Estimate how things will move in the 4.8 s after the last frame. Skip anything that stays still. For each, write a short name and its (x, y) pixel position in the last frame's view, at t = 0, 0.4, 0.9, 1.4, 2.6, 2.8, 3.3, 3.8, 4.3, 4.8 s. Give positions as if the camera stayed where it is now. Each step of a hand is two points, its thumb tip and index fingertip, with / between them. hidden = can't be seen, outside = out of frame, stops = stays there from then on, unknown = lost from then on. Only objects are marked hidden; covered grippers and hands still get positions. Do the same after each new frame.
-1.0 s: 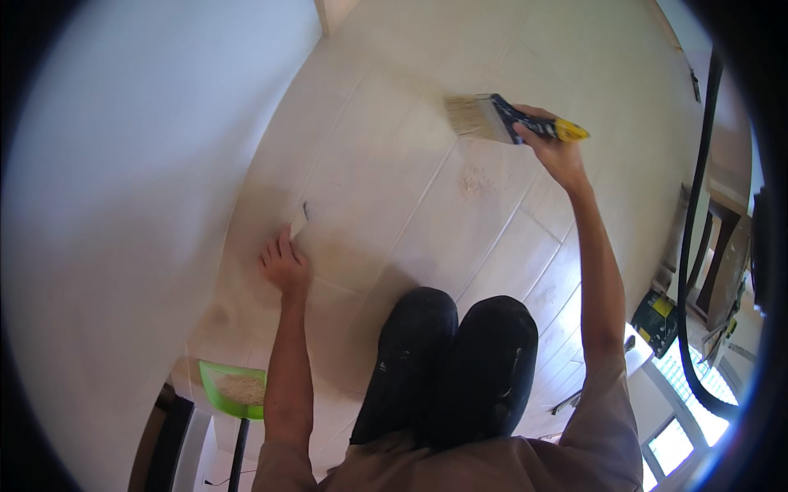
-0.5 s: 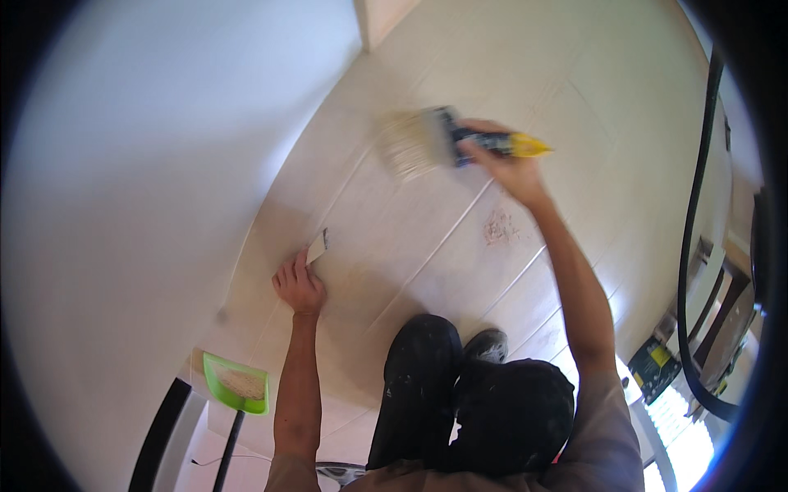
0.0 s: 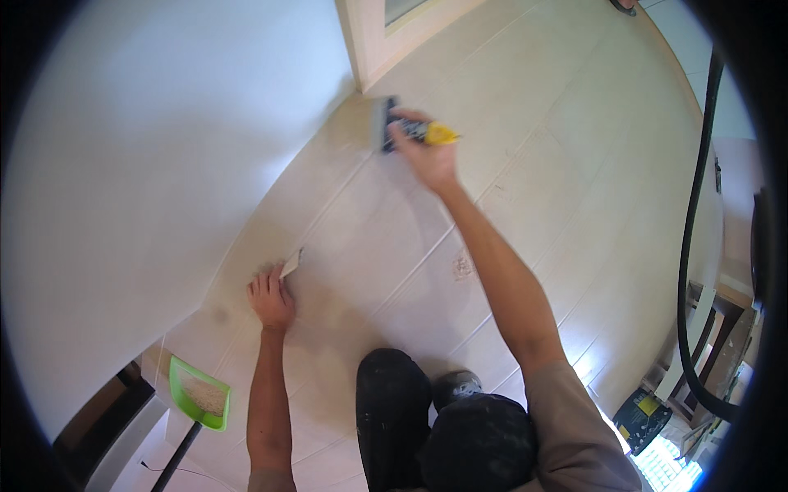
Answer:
wide paintbrush with black and yellow handle: (401, 128) (512, 202) (498, 215) (500, 284) (452, 307) (483, 244) (423, 320) (545, 150) (426, 148) (510, 243)
small white scraper: (292, 263) (271, 262) (290, 372) (295, 392) (291, 405) (290, 404) (291, 401) (287, 393) (265, 317) (358, 314)
left hand: (280, 280)/(280, 263) (267, 271)/(268, 255) (295, 385)/(284, 377) (300, 405)/(289, 397) (299, 411)/(283, 406) (298, 412)/(282, 406) (300, 409)/(284, 403) (293, 400)/(278, 396) (272, 314)/(254, 305) (357, 300)/(355, 295)
right hand: (392, 130)/(393, 117) (509, 204)/(513, 185) (496, 215)/(500, 202) (508, 288)/(504, 275) (476, 317)/(453, 311) (494, 250)/(479, 245) (438, 325)/(418, 324) (539, 152)/(539, 139) (419, 147)/(419, 141) (509, 253)/(508, 243)

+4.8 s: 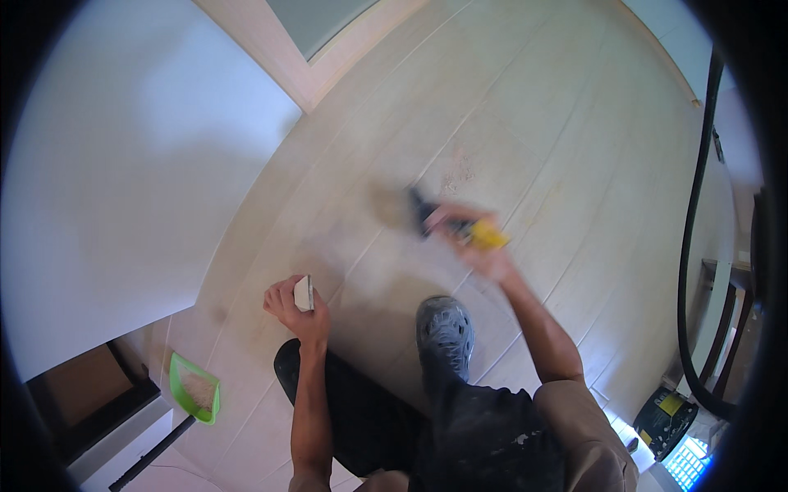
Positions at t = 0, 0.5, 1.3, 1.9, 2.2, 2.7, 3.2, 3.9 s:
wide paintbrush with black and yellow handle: (437, 219) (469, 144) (501, 157) (504, 120) (490, 150) (526, 110) (483, 114) (482, 110)
left hand: (303, 283)/(299, 277) (289, 290)/(283, 282) (303, 287)/(295, 276) stops
right hand: (439, 230)/(434, 219) (485, 150)/(480, 146) (523, 172)/(510, 160) (527, 130)/(511, 123) (510, 151)/(497, 150) (537, 116)/(529, 111) (499, 113)/(489, 110) (497, 111)/(489, 107)

